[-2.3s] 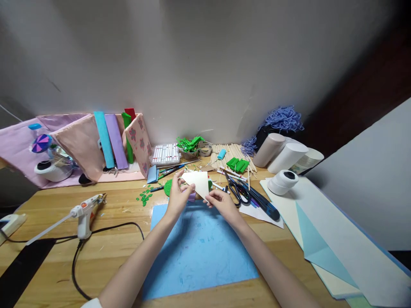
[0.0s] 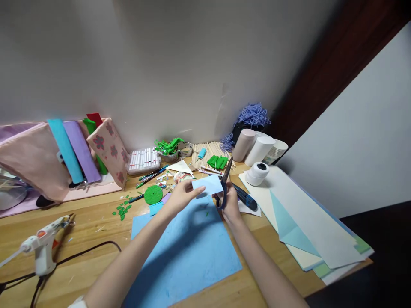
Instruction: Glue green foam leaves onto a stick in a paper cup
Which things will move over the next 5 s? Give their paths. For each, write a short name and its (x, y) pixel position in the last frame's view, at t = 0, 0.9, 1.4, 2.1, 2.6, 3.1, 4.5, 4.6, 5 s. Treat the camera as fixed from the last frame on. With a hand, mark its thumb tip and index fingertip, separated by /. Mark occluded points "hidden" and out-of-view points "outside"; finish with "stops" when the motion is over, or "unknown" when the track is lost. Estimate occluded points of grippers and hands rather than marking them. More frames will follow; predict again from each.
black scissors: (224, 185) (205, 206) (203, 208) (201, 209) (200, 209) (201, 210) (199, 211) (198, 211) (203, 222)
light blue paper rectangle: (208, 185) (188, 175) (187, 176) (185, 177) (184, 177) (183, 176) (185, 186) (184, 186) (190, 196)
left hand: (206, 187)/(204, 188) (192, 176)/(187, 171) (191, 176)/(187, 177) (189, 177)/(184, 176) (188, 177)/(184, 177) (186, 176)/(182, 177) (192, 185)/(186, 184) (191, 187)/(186, 185) (200, 198)/(194, 195)
right hand: (213, 185)/(219, 184) (206, 201)/(192, 207) (203, 203)/(190, 209) (201, 204)/(192, 212) (200, 205)/(190, 212) (201, 207)/(187, 213) (196, 207)/(191, 215) (193, 208)/(191, 215) (196, 215)/(194, 223)

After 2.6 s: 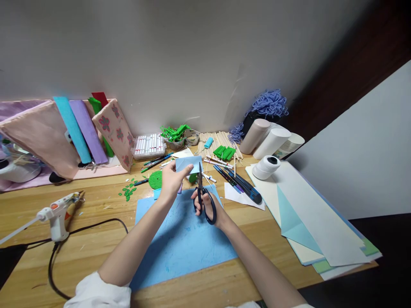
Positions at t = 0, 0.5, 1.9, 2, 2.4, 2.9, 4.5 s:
black scissors: (204, 197) (204, 198) (201, 199) (200, 199) (205, 210) (239, 191) (213, 203)
light blue paper rectangle: (189, 164) (188, 163) (190, 172) (189, 173) (194, 183) hidden (197, 150)
left hand: (194, 164)/(189, 164) (192, 163)/(187, 164) (197, 173)/(191, 171) (196, 175)/(191, 173) (204, 186)/(198, 182) (214, 153)/(209, 147) (208, 171)/(205, 169)
right hand: (204, 193)/(192, 199) (205, 195)/(190, 200) (199, 195)/(193, 202) (197, 195)/(193, 201) (199, 203)/(196, 210) (244, 183)/(229, 189) (204, 201)/(200, 205)

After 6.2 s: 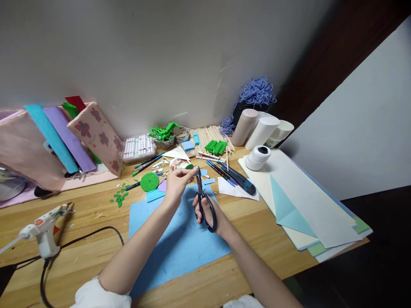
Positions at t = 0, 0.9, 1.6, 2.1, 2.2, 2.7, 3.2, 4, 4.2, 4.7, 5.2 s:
black scissors: (204, 203) (211, 196) (203, 200) stops
white hot glue gun: (46, 229) (46, 229) (29, 250) (54, 246) (57, 252) (60, 267) (59, 267) (61, 266) (61, 266) (49, 254) (37, 242)
tiny light blue paper piece: (195, 173) (152, 197) (26, 280) (30, 280) (32, 278) (41, 273) (40, 273) (37, 274) (35, 275) (41, 275) (49, 275)
left hand: (200, 168)/(194, 175) (151, 196)/(150, 197) (17, 288)/(20, 285) (20, 288)/(28, 284) (23, 286)/(29, 283) (32, 280)/(37, 278) (33, 279)/(38, 277) (31, 280)/(35, 278) (27, 283)/(30, 281) unknown
right hand: (203, 197)/(194, 206) (211, 195)/(217, 194) (29, 268)/(53, 248) (60, 257)/(63, 254) (66, 263)/(71, 259) (71, 276)/(81, 278) stops

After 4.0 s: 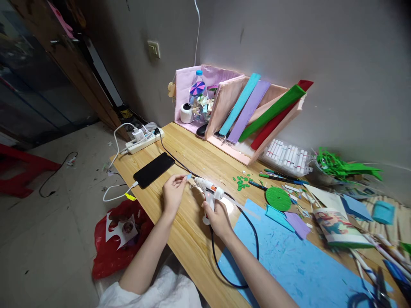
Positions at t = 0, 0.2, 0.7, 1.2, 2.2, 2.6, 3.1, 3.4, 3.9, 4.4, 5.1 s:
paper cup with green lid and stick: (339, 229) (339, 229) (339, 229) (339, 229) (339, 229) (334, 217) (373, 247) (353, 236) (358, 241) (359, 254) (351, 252)
white hot glue gun: (210, 192) (210, 191) (206, 175) (203, 161) stops
tiny light blue paper piece: (189, 176) (188, 176) (202, 185) (226, 201) (294, 223) (290, 222) (294, 226) (292, 226) (293, 228) (317, 259) (322, 279)

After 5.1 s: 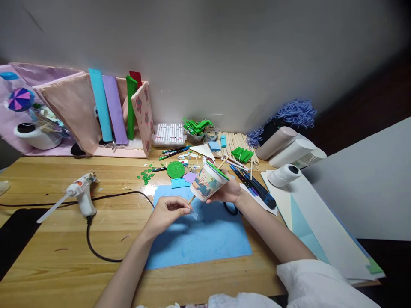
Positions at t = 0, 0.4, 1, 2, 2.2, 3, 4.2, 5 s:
paper cup with green lid and stick: (209, 181) (211, 182) (206, 188) (203, 191) (204, 194) (201, 190) (202, 185) (202, 186)
tiny light blue paper piece: (194, 215) (194, 214) (180, 190) (196, 210) (197, 213) (196, 208) stops
left hand: (192, 211)/(190, 211) (192, 210)/(189, 211) (178, 190)/(179, 190) (197, 208)/(195, 212) (199, 210)/(195, 215) (197, 205)/(194, 209) stops
right hand: (210, 168)/(196, 181) (215, 164)/(201, 180) (208, 209)/(211, 172) (204, 211)/(210, 177) (210, 191)/(218, 166) (200, 210)/(205, 177) (201, 203)/(207, 177) (201, 204)/(207, 176)

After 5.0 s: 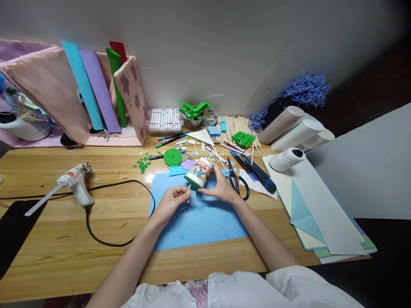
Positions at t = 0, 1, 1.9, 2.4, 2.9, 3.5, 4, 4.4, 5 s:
paper cup with green lid and stick: (199, 174) (200, 175) (199, 176) (198, 176) (198, 177) (202, 182) (200, 180) stops
tiny light blue paper piece: (193, 194) (189, 190) (191, 191) (189, 195) (185, 198) (189, 196) (187, 193) stops
left hand: (195, 192)/(191, 196) (188, 189)/(190, 187) (191, 187)/(190, 188) (192, 189)/(190, 192) (191, 188)/(189, 193) (194, 198)/(194, 191) (195, 194)/(192, 189) stops

